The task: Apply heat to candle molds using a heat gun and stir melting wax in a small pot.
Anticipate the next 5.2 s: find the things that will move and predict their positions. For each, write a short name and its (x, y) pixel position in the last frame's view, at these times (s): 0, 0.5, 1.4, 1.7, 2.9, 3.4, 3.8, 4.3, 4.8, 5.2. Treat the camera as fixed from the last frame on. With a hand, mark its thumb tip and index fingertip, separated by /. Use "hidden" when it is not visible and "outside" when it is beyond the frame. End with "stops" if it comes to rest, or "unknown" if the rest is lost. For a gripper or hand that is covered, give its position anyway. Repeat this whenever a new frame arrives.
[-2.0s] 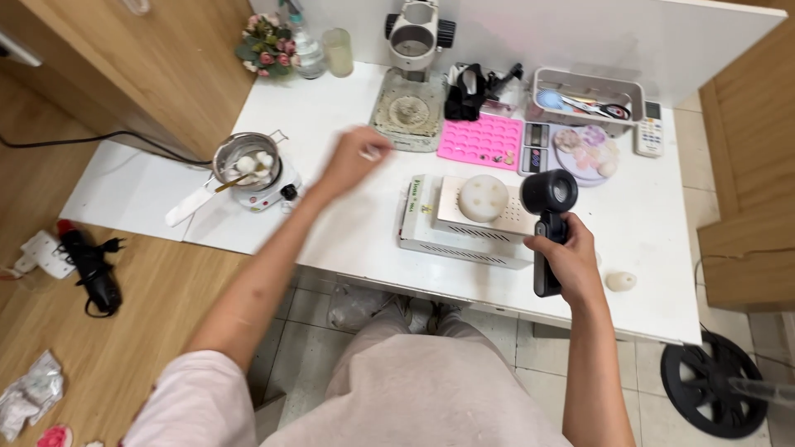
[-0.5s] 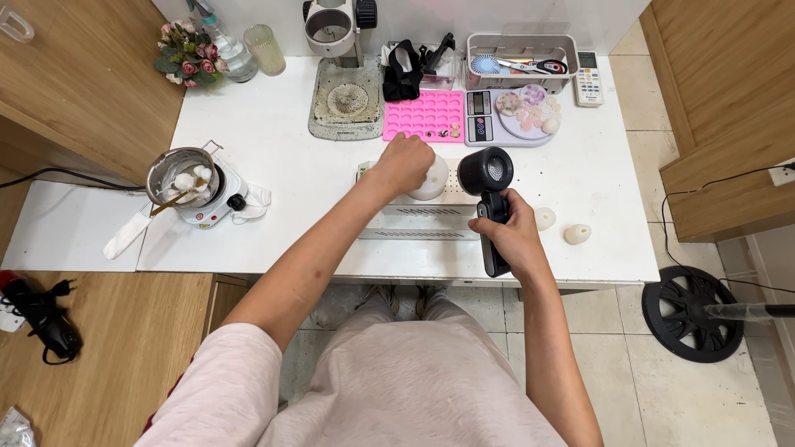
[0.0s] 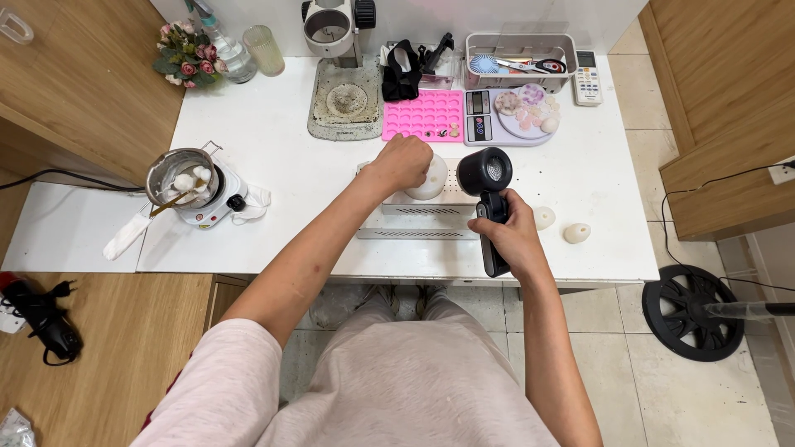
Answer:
black handheld fan-style heat gun: (491, 199) (491, 199) (490, 200) (476, 204) (468, 184) (486, 184) (495, 183) (422, 208) (385, 202) (391, 193)
left hand: (414, 173)/(416, 172) (417, 177)/(418, 170) (404, 165)/(404, 157) (241, 158)/(230, 154) (522, 416)/(531, 406) unknown
right hand: (471, 224)/(482, 201) (472, 225)/(483, 200) (470, 226)/(481, 202) (460, 229)/(472, 204) (454, 216)/(460, 193) (463, 203)/(477, 184) (471, 206)/(486, 185) (410, 221)/(426, 203) (419, 241)/(415, 218) (460, 238)/(456, 232)

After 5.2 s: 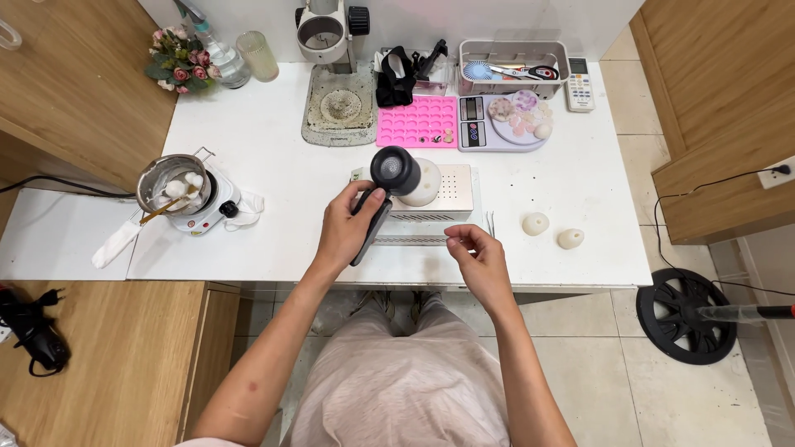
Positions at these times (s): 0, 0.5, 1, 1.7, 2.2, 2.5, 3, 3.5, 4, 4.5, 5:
black handheld fan-style heat gun: (383, 195) (373, 194) (372, 189) (363, 227) (352, 238) (353, 241) (357, 243) (350, 241) (347, 212) (346, 204) (372, 186)
yellow sculpting tool with white tips: hidden hidden hidden hidden hidden hidden hidden (418, 62) (429, 61) (441, 17) (464, 200)
left hand: (378, 188)/(380, 189) (376, 192)/(372, 192) (367, 183)/(375, 189) (355, 218)/(363, 224) (340, 236)/(346, 232) (339, 240)/(347, 240) (343, 247)/(349, 244) (335, 245)/(341, 243) (335, 209)/(347, 208) (336, 199)/(347, 202) (379, 191)/(377, 186)
right hand: (450, 240)/(446, 234) (454, 243)/(449, 237) (459, 230)/(454, 222) (449, 91)/(440, 87) (429, 65)/(422, 62) (420, 80)/(419, 79) (417, 89)/(417, 87) (417, 67)/(420, 64) (426, 47)/(428, 47) (458, 0)/(451, 9) (452, 199)/(448, 191)

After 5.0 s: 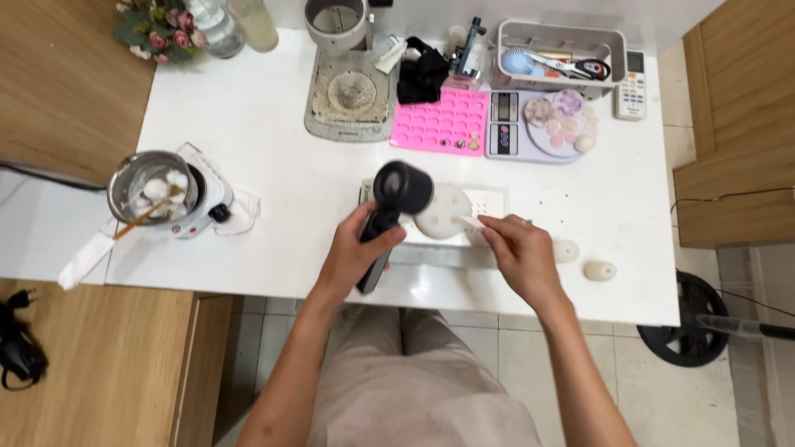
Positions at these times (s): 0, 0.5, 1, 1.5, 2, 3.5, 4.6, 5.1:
yellow sculpting tool with white tips: (499, 233) (490, 236) (487, 234) (485, 239) (482, 239) (482, 187) (492, 188) (462, 178)
left hand: (400, 225)/(395, 211) (417, 224)/(412, 207) (417, 223)/(411, 207) (419, 225)/(412, 208) (418, 225)/(411, 210) (415, 224)/(409, 208) (412, 224)/(405, 205) (409, 225)/(402, 208)
right hand: (486, 232)/(480, 219) (467, 225)/(470, 218) (469, 220)/(469, 213) (469, 223)/(469, 217) (467, 222)/(466, 216) (453, 197)/(463, 188) (465, 192)/(471, 186) (443, 197)/(449, 186)

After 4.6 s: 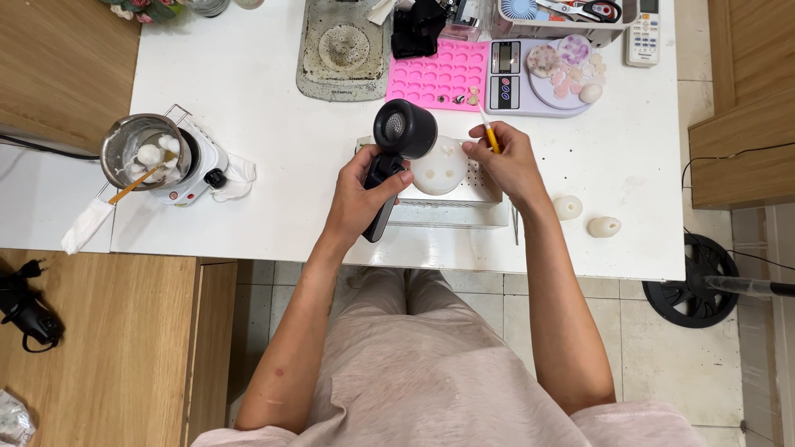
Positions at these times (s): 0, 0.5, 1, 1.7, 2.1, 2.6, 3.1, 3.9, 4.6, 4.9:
black handheld fan-style heat gun: (393, 159) (390, 160) (387, 160) (412, 154) (403, 148) (382, 165) (393, 173) stops
yellow sculpting tool with white tips: (493, 140) (462, 131) (466, 118) (169, 82) (172, 68) (519, 147) (489, 127) (490, 130) stops
left hand: (409, 174)/(403, 157) (407, 176)/(400, 159) (404, 176)/(398, 157) (413, 182)/(391, 145) (405, 187)/(397, 171) (403, 176)/(393, 166) (414, 184)/(403, 165) (415, 184)/(405, 167) stops
right hand: (466, 145)/(471, 139) (443, 150)/(449, 140) (452, 141)/(454, 137) (167, 106)/(168, 100) (156, 84)/(158, 88) (491, 151)/(497, 150) (459, 136)/(474, 130) stops

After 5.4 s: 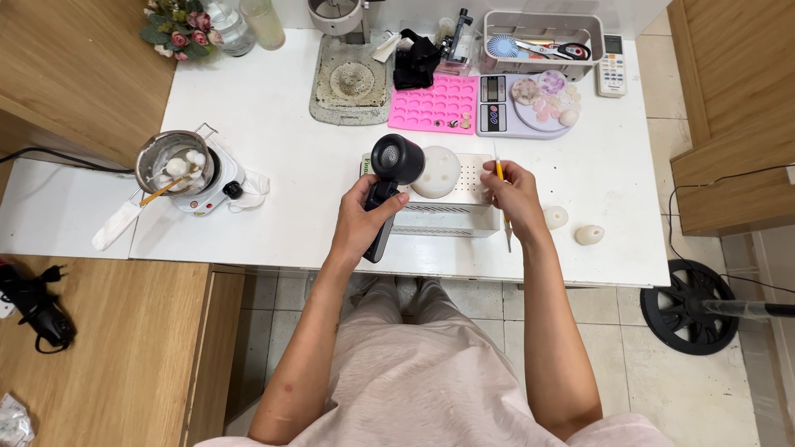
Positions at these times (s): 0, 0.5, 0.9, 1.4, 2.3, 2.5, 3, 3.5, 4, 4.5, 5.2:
yellow sculpting tool with white tips: (501, 175) (505, 195) (485, 171) (460, 187) (467, 181) (462, 185) (457, 189) (459, 188) (456, 190) (464, 185) (464, 190)
right hand: (484, 174)/(484, 170) (491, 192)/(488, 199) (472, 177)/(475, 154) (458, 192)/(447, 151) (459, 185)/(453, 144) (457, 192)/(447, 150) (460, 196)/(445, 154) (460, 192)/(448, 150) (457, 194)/(441, 153) (463, 189)/(455, 144) (463, 197)/(449, 156)

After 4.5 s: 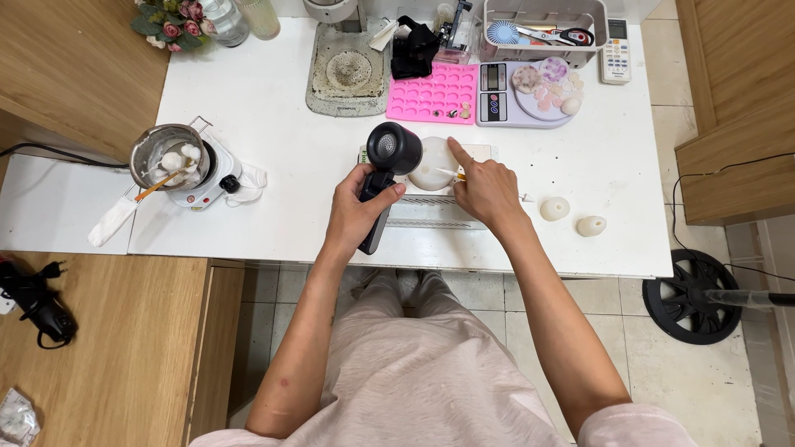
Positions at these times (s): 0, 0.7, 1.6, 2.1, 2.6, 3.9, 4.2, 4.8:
yellow sculpting tool with white tips: (465, 179) (465, 183) (497, 213) (523, 200) (510, 207) (506, 215) stops
left hand: (402, 186)/(393, 174) (402, 187)/(393, 175) (396, 191)/(387, 183) (391, 196)/(384, 186) (393, 198)/(386, 186) (393, 193)/(385, 182) (402, 199)/(393, 188) (402, 189)/(393, 181)
right hand: (464, 183)/(455, 136) (464, 191)/(449, 149) (491, 182)/(478, 164) (511, 178)/(507, 170) (518, 188)/(512, 190) (514, 191)/(507, 204) (511, 186)/(505, 202) (504, 199)/(493, 195)

